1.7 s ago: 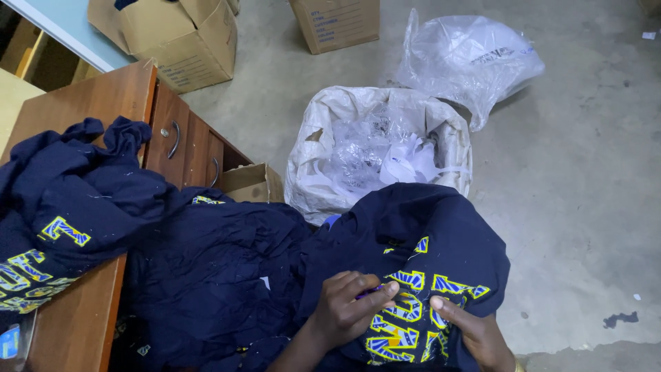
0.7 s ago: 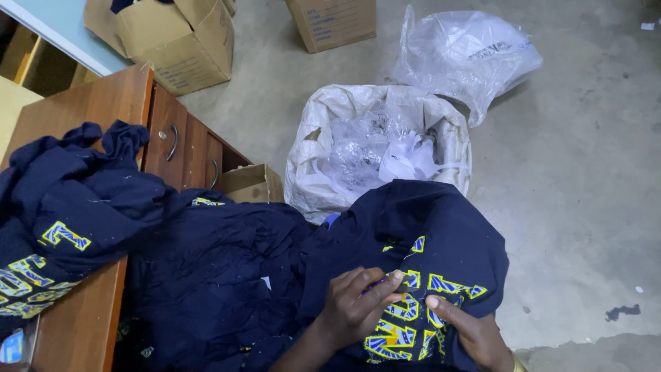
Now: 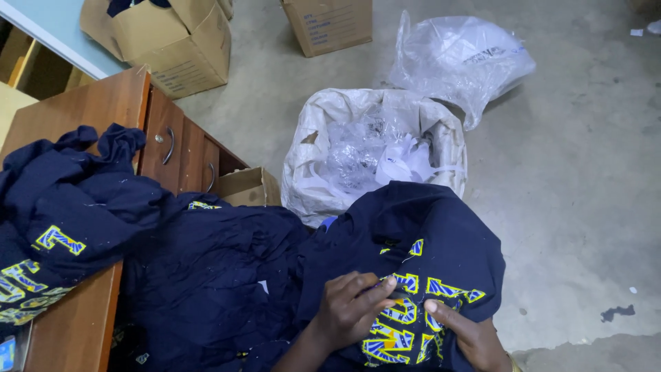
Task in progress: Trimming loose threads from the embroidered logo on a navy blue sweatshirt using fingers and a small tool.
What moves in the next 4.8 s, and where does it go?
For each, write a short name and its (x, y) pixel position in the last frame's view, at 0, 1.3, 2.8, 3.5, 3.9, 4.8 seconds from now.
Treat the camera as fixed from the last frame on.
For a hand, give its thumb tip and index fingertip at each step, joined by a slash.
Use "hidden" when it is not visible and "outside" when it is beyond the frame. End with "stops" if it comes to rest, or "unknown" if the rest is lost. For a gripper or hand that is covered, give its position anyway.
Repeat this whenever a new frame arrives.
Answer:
purple thread snips: (382, 289) (380, 294) (390, 285) (383, 313) (385, 312) (400, 335)
left hand: (393, 297)/(393, 281) (389, 301)/(390, 287) (383, 291)/(399, 286) (388, 323)/(387, 305) (390, 325)/(390, 306) (408, 341)/(402, 319)
right hand: (432, 299)/(441, 266) (447, 314)/(435, 292) (422, 296)/(420, 267) (454, 306)/(438, 290) stops

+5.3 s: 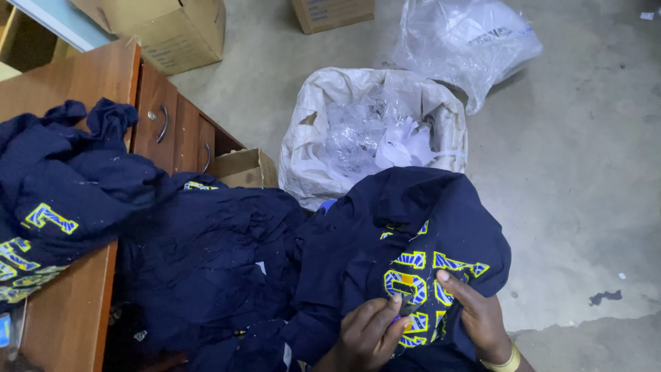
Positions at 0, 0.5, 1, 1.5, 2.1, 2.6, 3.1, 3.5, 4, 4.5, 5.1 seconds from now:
navy sweatshirt with ISK LIONS logo: (408, 259) (408, 260) (407, 263) (411, 264) (403, 258) (404, 274) (403, 267) (412, 271) (407, 268) (410, 269) (409, 273)
purple thread snips: (400, 314) (397, 313) (392, 315) (379, 304) (341, 254) (362, 281) (314, 274) (312, 248) (373, 298) (374, 300) (372, 292)
left hand: (409, 318)/(398, 299) (404, 315)/(397, 303) (404, 312)/(396, 301) (389, 300)/(385, 285) (360, 278)/(362, 247) (366, 282)/(371, 257) (330, 275)/(331, 262) (315, 261)/(315, 238) (381, 299)/(372, 280) (379, 299)/(376, 286) (376, 293)/(375, 282)
right hand: (456, 295)/(443, 276) (459, 299)/(442, 283) (434, 291)/(444, 260) (445, 305)/(438, 281) (440, 302)/(431, 292) (413, 340)/(386, 315) (416, 315)/(396, 302) (434, 317)/(424, 302) (435, 309)/(423, 297) (439, 314)/(425, 284) (438, 318)/(432, 279)

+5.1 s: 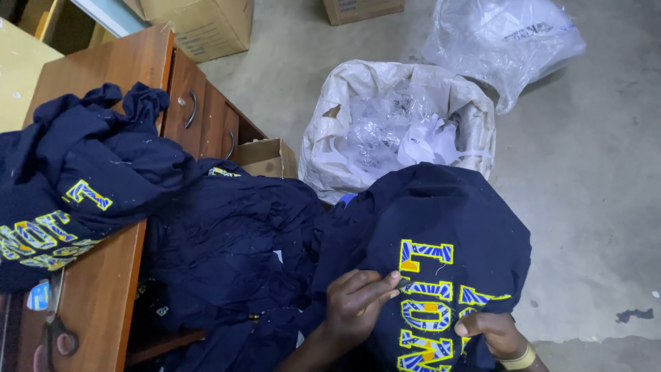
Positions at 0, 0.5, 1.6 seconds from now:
right hand: (456, 318)/(452, 279) (469, 325)/(441, 286) (449, 320)/(434, 305)

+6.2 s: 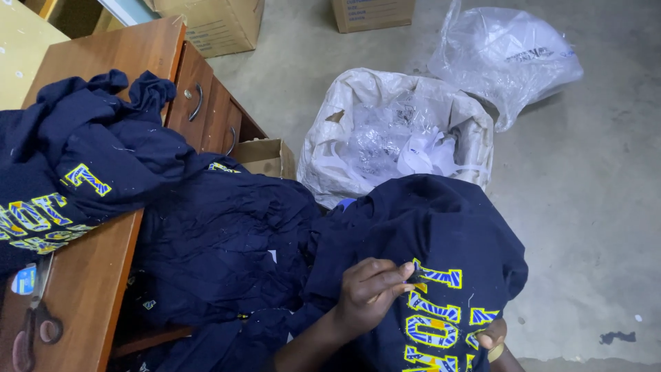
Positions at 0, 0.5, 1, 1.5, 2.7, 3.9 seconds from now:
purple thread snips: (407, 279) (408, 316) (413, 311) (413, 321) (426, 322) (419, 293)
left hand: (413, 282)/(410, 268) (414, 320)/(419, 298) (420, 313)/(418, 296) (425, 328)/(424, 307) (427, 327)/(427, 312) (418, 303)/(432, 295)

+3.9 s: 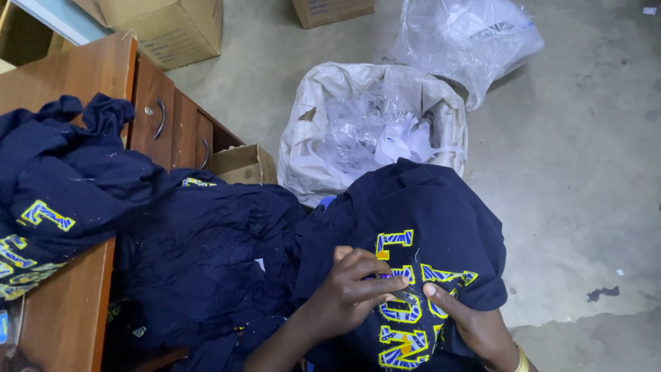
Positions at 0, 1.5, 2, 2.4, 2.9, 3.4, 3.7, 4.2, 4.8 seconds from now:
navy sweatshirt with ISK LIONS logo: (403, 265) hidden (416, 258) stops
purple thread snips: (393, 284) (384, 261) (400, 319) (387, 292) (392, 296) (389, 290) (387, 305) (392, 311) (395, 307)
left hand: (393, 294)/(404, 285) (389, 270)/(388, 248) (417, 325)/(422, 319) (389, 293)/(387, 280) (395, 297)/(394, 282) (395, 292)/(395, 279) (405, 318)/(407, 302) (399, 313)/(393, 295) (401, 311)/(396, 295)

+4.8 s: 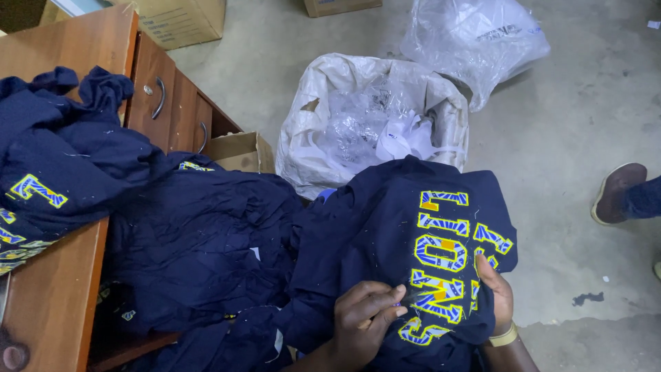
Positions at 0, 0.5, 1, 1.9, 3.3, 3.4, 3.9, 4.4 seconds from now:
navy sweatshirt with ISK LIONS logo: (417, 252) (421, 254) (421, 253) (406, 253) (403, 243) stops
purple thread snips: (401, 302) (401, 303) (406, 301) (308, 258) (394, 278) (396, 281) (400, 282) (403, 278)
left hand: (406, 305)/(402, 290) (408, 306)/(404, 286) (408, 303)/(406, 286) (345, 241)/(326, 250) (404, 285)/(387, 263) (403, 287)/(388, 265) (407, 288)/(393, 264) (409, 285)/(396, 263)
right hand: (482, 257)/(448, 247) (486, 259)/(466, 245) (485, 257)/(465, 245) (474, 268)/(453, 249) (422, 299)/(425, 273) (421, 300)/(428, 272) (422, 303)/(437, 273) (423, 304)/(435, 278)

